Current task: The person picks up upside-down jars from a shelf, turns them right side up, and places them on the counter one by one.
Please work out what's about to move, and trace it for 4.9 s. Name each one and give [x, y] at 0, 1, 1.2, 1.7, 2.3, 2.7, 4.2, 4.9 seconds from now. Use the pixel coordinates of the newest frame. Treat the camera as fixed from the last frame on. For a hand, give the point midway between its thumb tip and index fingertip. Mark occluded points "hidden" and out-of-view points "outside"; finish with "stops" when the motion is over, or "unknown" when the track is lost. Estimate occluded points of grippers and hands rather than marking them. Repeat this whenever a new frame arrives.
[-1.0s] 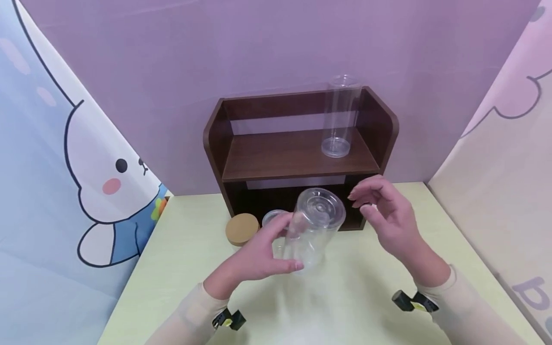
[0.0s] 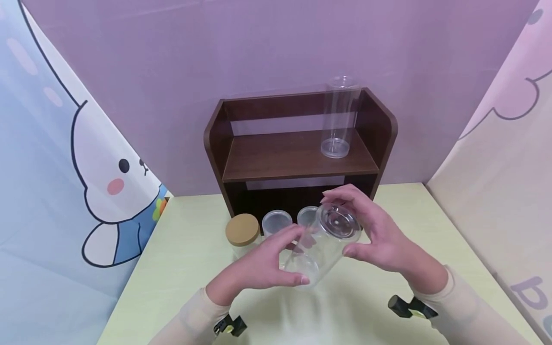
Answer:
clear plastic jar with clear lid: [323, 244] [324, 238] [323, 233] [311, 227] [306, 232] [307, 236] [312, 247] [326, 237]
left hand: [312, 257] [306, 254] [300, 248] [279, 230] [274, 227] [275, 229] [293, 239] [269, 227]
right hand: [332, 222] [344, 210] [348, 208] [341, 220] [336, 236] [334, 240] [312, 249] [326, 240]

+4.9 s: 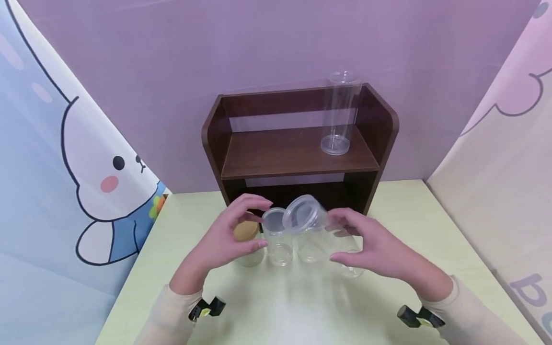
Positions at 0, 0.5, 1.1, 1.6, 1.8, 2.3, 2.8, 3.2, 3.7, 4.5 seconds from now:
clear plastic jar with clear lid: [326, 236] [344, 219] [351, 211] [354, 212] [354, 212] [347, 224] [346, 228] stops
left hand: [268, 225] [236, 216] [220, 215] [216, 215] [215, 215] [215, 214] [215, 215] [215, 215] [216, 214] [213, 209]
right hand: [326, 238] [346, 223] [355, 215] [355, 216] [356, 216] [349, 222] [346, 229] [344, 232] [344, 232] [363, 215]

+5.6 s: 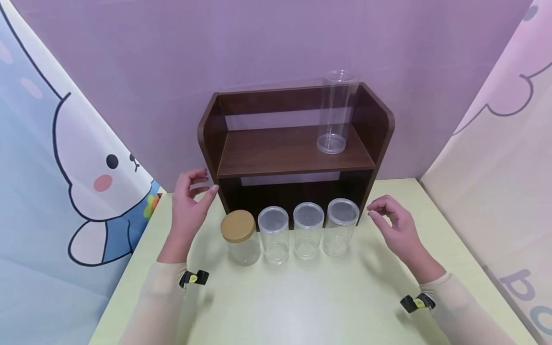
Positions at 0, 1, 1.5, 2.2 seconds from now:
left hand: [209, 179] [209, 160] stops
right hand: [370, 212] [375, 211] [367, 192] [342, 132]

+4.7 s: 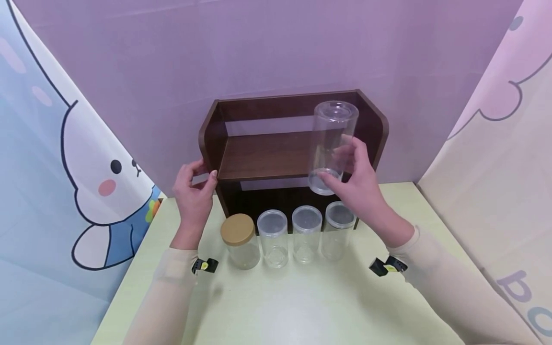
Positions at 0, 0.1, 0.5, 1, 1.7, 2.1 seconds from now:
clear plastic jar with clear lid: [330, 148] [332, 150] [329, 162] [327, 183] [324, 209] [324, 215]
right hand: [329, 156] [329, 158] [328, 170] [327, 193] [323, 219] [324, 226]

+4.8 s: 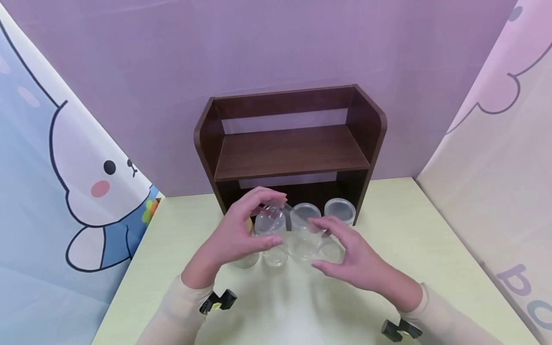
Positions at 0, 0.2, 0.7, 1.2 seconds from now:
left hand: [283, 219] [278, 224] [274, 233] [270, 235]

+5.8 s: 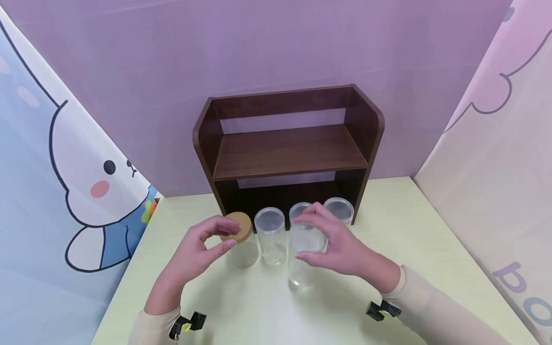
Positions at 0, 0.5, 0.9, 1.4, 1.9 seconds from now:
clear plastic jar with clear lid: [304, 254] [299, 255] [293, 256] [290, 258] [288, 259]
right hand: [294, 240] [286, 245] [282, 247] [278, 249] [275, 251]

